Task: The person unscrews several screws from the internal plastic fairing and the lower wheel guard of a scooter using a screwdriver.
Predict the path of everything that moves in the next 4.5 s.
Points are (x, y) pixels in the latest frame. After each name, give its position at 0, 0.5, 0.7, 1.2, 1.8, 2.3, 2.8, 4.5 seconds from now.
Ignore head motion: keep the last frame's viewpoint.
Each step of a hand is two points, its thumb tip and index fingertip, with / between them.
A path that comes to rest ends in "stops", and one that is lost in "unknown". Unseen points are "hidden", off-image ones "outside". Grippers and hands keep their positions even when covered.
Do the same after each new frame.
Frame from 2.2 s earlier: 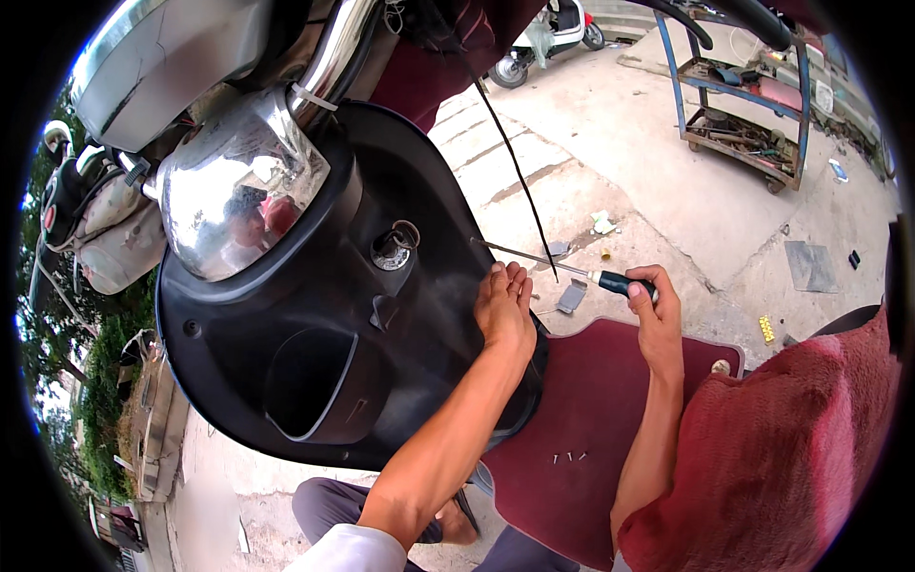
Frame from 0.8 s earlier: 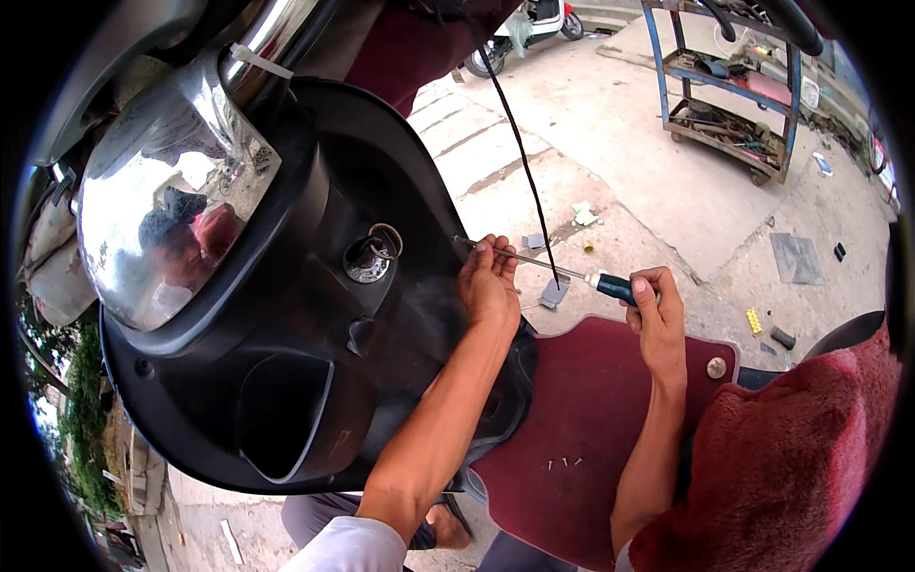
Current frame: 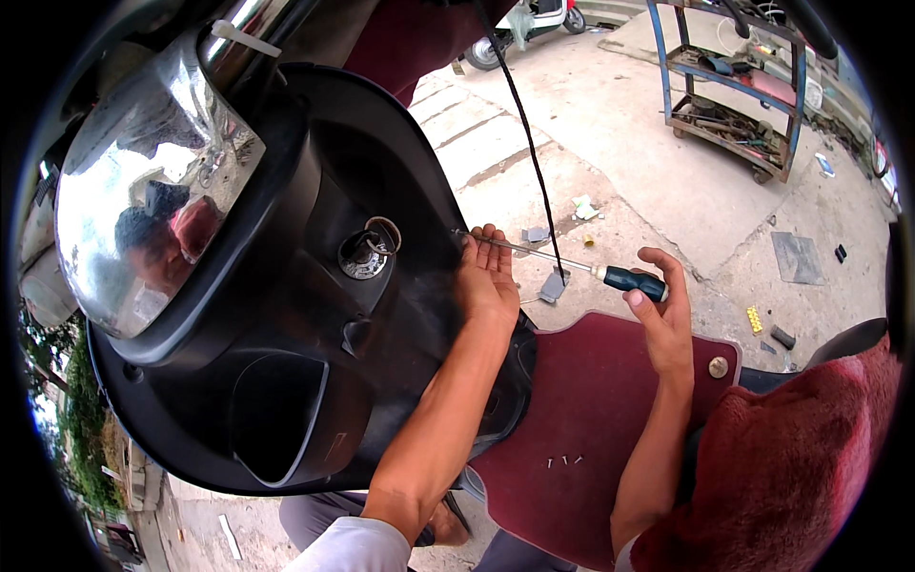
long screwdriver with teal handle: (580, 266) (578, 265) (584, 263) (628, 262) (623, 257) (616, 299) (596, 328) (592, 327)
small silver screw: (456, 232) (476, 231) (484, 231) (500, 230) (555, 440) hidden hidden hidden
left hand: (464, 234)/(480, 231) (444, 227)/(461, 225) (443, 225)/(462, 222) (456, 233)/(474, 226) (550, 451)/(559, 427) (565, 471)/(580, 436) (563, 465)/(579, 435) unknown
right hand: (637, 284)/(638, 277) (639, 282)/(637, 275) (636, 287)/(640, 277) (682, 280)/(695, 268) (682, 266)/(690, 261) (671, 296)/(679, 293) (643, 329)/(648, 330) (638, 327)/(643, 328)

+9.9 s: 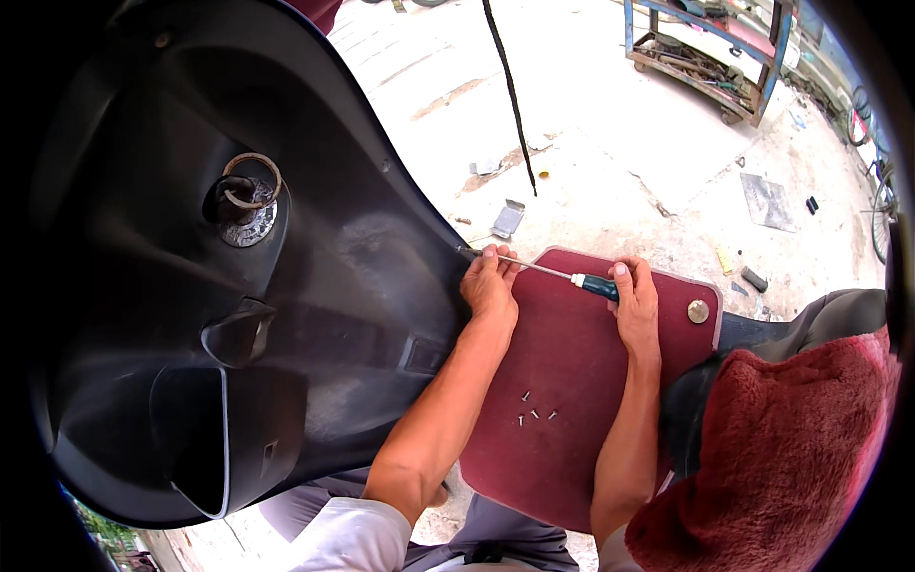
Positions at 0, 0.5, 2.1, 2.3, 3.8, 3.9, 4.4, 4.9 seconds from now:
long screwdriver with teal handle: (560, 275) (562, 273) (579, 288) (575, 285) (550, 11) (554, 12) (542, 18) outside
left hand: (488, 244)/(496, 247) (472, 246)/(484, 245) (538, 421)/(540, 376) stops
right hand: (619, 266)/(615, 264) (610, 272)/(613, 264) (625, 275)/(630, 266) (611, 280)/(618, 265) (732, 66)/(736, 62) (732, 63)/(735, 60) (718, 63)/(726, 62) (773, 23)/(791, 26)

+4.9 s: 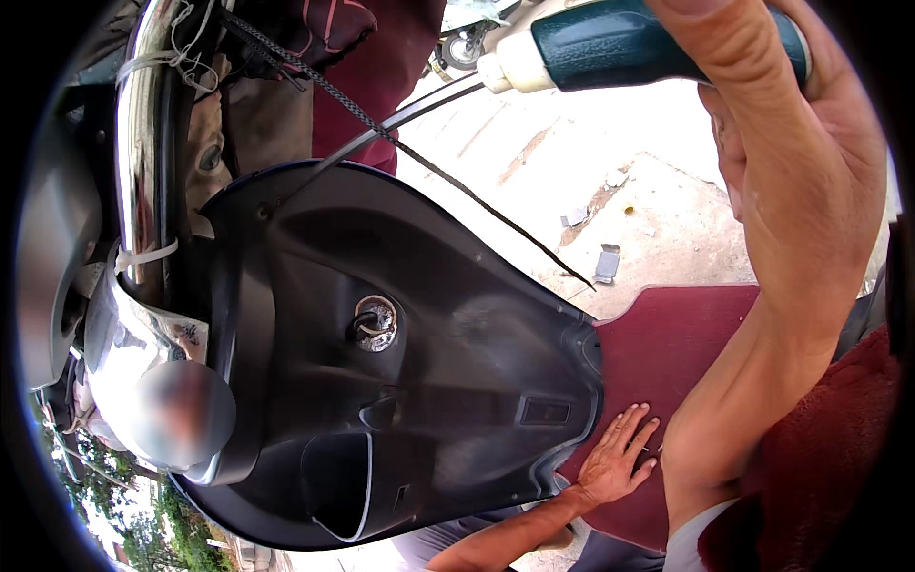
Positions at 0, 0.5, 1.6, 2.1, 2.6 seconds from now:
long screwdriver with teal handle: (483, 80) (437, 15) (460, 48) (475, 68) (474, 82)
right hand: (705, 31)/(730, 1) (706, 12)/outside (708, 17)/outside (736, 31)/(720, 15) (755, 41)/(727, 24)

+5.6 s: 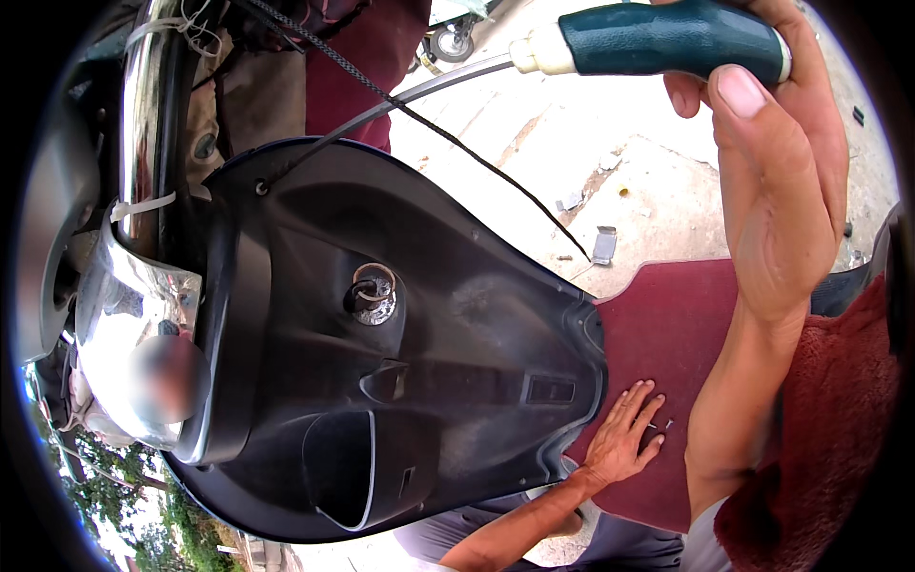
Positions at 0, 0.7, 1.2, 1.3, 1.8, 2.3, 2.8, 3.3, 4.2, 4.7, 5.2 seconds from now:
long screwdriver with teal handle: (509, 60) (519, 92) (529, 103) (537, 105) (511, 166) (524, 243) (566, 396) (513, 512) (508, 512) (528, 516) (534, 509)
small silver screw: (262, 187) (256, 185) (256, 186) (258, 181) (258, 187) (258, 187) (258, 187) (258, 187) (257, 187) (326, 175) (401, 168)
right hand: (737, 51)/outside (746, 82)/(714, 6) (723, 118)/(718, 36) (765, 140)/(734, 41) (629, 169)/(626, 139) (591, 287)/(567, 286) (608, 450)/(610, 431) (485, 159)/(423, 148) (287, 195)/(278, 168) (287, 173)/(276, 166) (432, 147)/(430, 155)

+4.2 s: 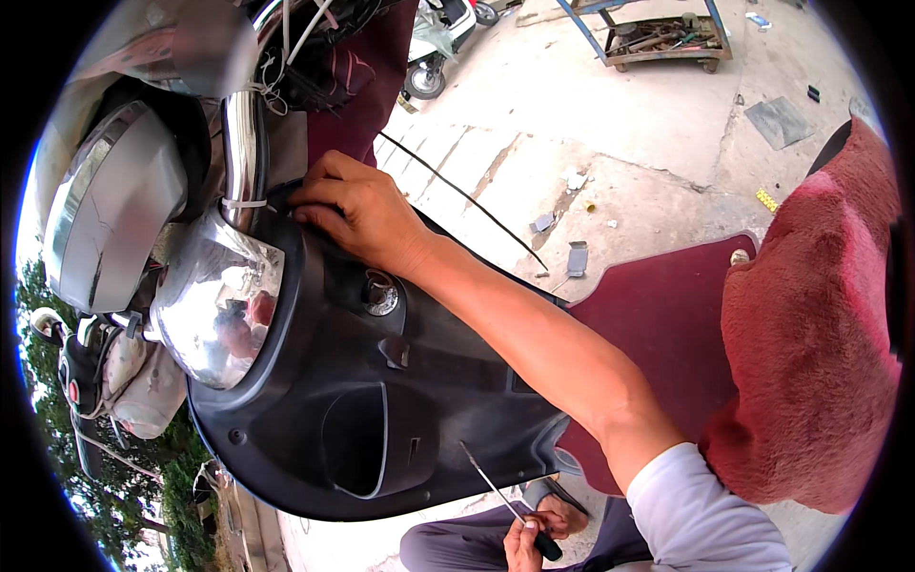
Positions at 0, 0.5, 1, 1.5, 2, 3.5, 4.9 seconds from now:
long screwdriver with teal handle: (510, 506) (530, 506) (536, 502) (602, 471) (653, 413) (690, 488) hidden
small silver screw: (290, 212) (343, 203) (396, 197) (651, 398) hidden hidden hidden
left hand: (526, 520)/(546, 519) (543, 521)/(567, 520) (551, 521)/(569, 520) (606, 495)/(610, 500) (648, 482)/(644, 456) (538, 483)/(556, 455) (521, 472)/(515, 455)
right hand: (304, 222)/(297, 201) (303, 205)/(294, 199) (416, 182)/(414, 187) (661, 397)/(660, 392) (655, 415)/(643, 423) (696, 427)/(696, 434) (708, 431)/(705, 437)

